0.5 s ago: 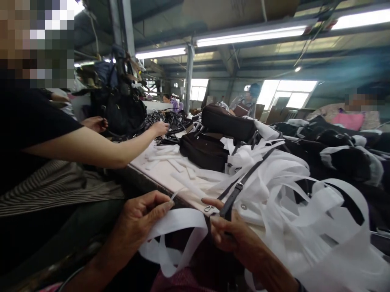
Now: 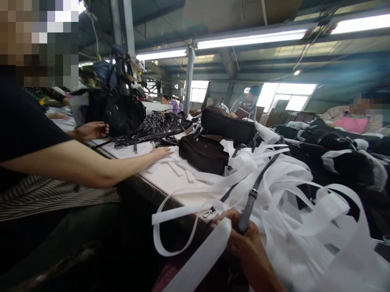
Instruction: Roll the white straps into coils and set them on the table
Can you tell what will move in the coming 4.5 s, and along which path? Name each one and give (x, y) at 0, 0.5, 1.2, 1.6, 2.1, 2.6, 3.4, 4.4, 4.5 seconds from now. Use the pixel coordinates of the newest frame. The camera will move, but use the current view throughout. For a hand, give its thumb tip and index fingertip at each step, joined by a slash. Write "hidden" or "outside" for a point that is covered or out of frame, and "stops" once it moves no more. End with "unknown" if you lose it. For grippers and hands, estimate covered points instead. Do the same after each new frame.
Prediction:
black strap with metal buckle: (252, 195) (245, 200) (247, 207) (254, 195) (256, 191) (261, 197) (243, 193) (233, 165) (221, 177)
white foam sleeve strap: (204, 255) (201, 269) (203, 263) (194, 240) (213, 230) (200, 254) (202, 266) (170, 205) (158, 208)
right hand: (215, 226)/(217, 230) (212, 246)/(213, 245) (226, 268)/(221, 262) (233, 227)/(223, 212) (226, 217)/(231, 227) (263, 171)/(237, 178) (253, 157)/(231, 166) (211, 175)/(198, 168) (210, 189)/(198, 184)

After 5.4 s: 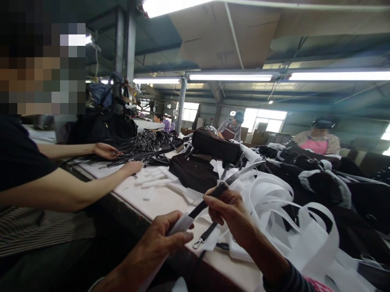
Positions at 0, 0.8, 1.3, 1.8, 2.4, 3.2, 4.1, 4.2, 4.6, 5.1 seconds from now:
black strap with metal buckle: (213, 195) (227, 196) (230, 200) (240, 216) (232, 209) (225, 207) (228, 210) (227, 212) (225, 207) (227, 191)
white foam sleeve strap: (165, 251) (175, 248) (195, 223) (196, 226) (197, 226) (182, 261) (192, 248) (193, 250) (197, 230) (182, 241)
left hand: (195, 234)/(193, 234) (204, 242)/(202, 236) (207, 231)/(205, 229) (204, 231)/(194, 238) (206, 235)/(206, 241) (218, 249)/(211, 261) (206, 249)/(201, 266) (209, 256)/(204, 269) (212, 237)/(210, 241) (214, 217)/(208, 233)
right hand: (205, 196)/(205, 201) (219, 205)/(217, 208) (222, 213)/(217, 213) (229, 235)/(226, 230) (217, 225)/(213, 222) (215, 228)/(211, 227) (212, 229)/(210, 225) (213, 232)/(209, 228) (210, 221)/(208, 225) (209, 198)/(208, 211)

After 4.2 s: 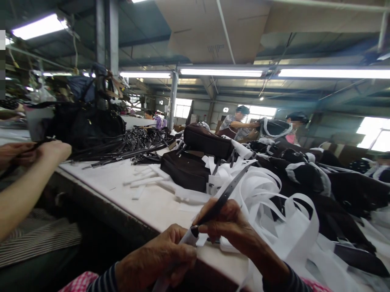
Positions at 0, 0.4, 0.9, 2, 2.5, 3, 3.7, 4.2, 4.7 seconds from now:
black strap with metal buckle: (216, 208) (214, 202) (216, 187) (200, 143) (198, 100) (190, 139) (204, 143) (210, 131) (203, 108)
white foam sleeve strap: (181, 247) (186, 227) (169, 240) (148, 211) (115, 191) (125, 206) (155, 183) (161, 180) (148, 186)
left hand: (198, 252)/(193, 266) (201, 233)/(200, 237) (202, 214)/(197, 229) (189, 139)/(184, 155) (170, 108)/(171, 121) (172, 142)/(165, 158) (183, 151)/(177, 162) (198, 135)/(190, 145) (192, 116)/(184, 130)
right hand: (200, 229)/(197, 225) (198, 217)/(196, 221) (197, 194)/(196, 207) (208, 130)/(193, 135) (230, 74)/(205, 82) (212, 120)/(200, 123) (229, 130)/(218, 131) (219, 112)/(208, 117) (225, 79)/(221, 89)

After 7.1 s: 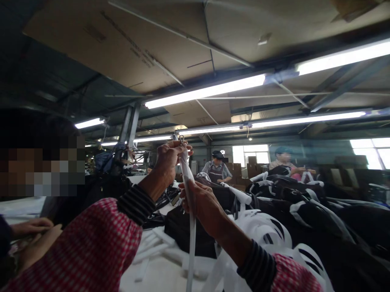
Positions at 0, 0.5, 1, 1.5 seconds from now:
white foam sleeve strap: (192, 215) (219, 217) (239, 244) (237, 257)
left hand: (189, 145)/(188, 143) (195, 153)/(186, 153) (203, 197)/(198, 199) (202, 216)/(195, 227)
right hand: (189, 177)/(181, 185) (199, 170)/(198, 182) (206, 194)/(217, 205) (203, 214)/(215, 223)

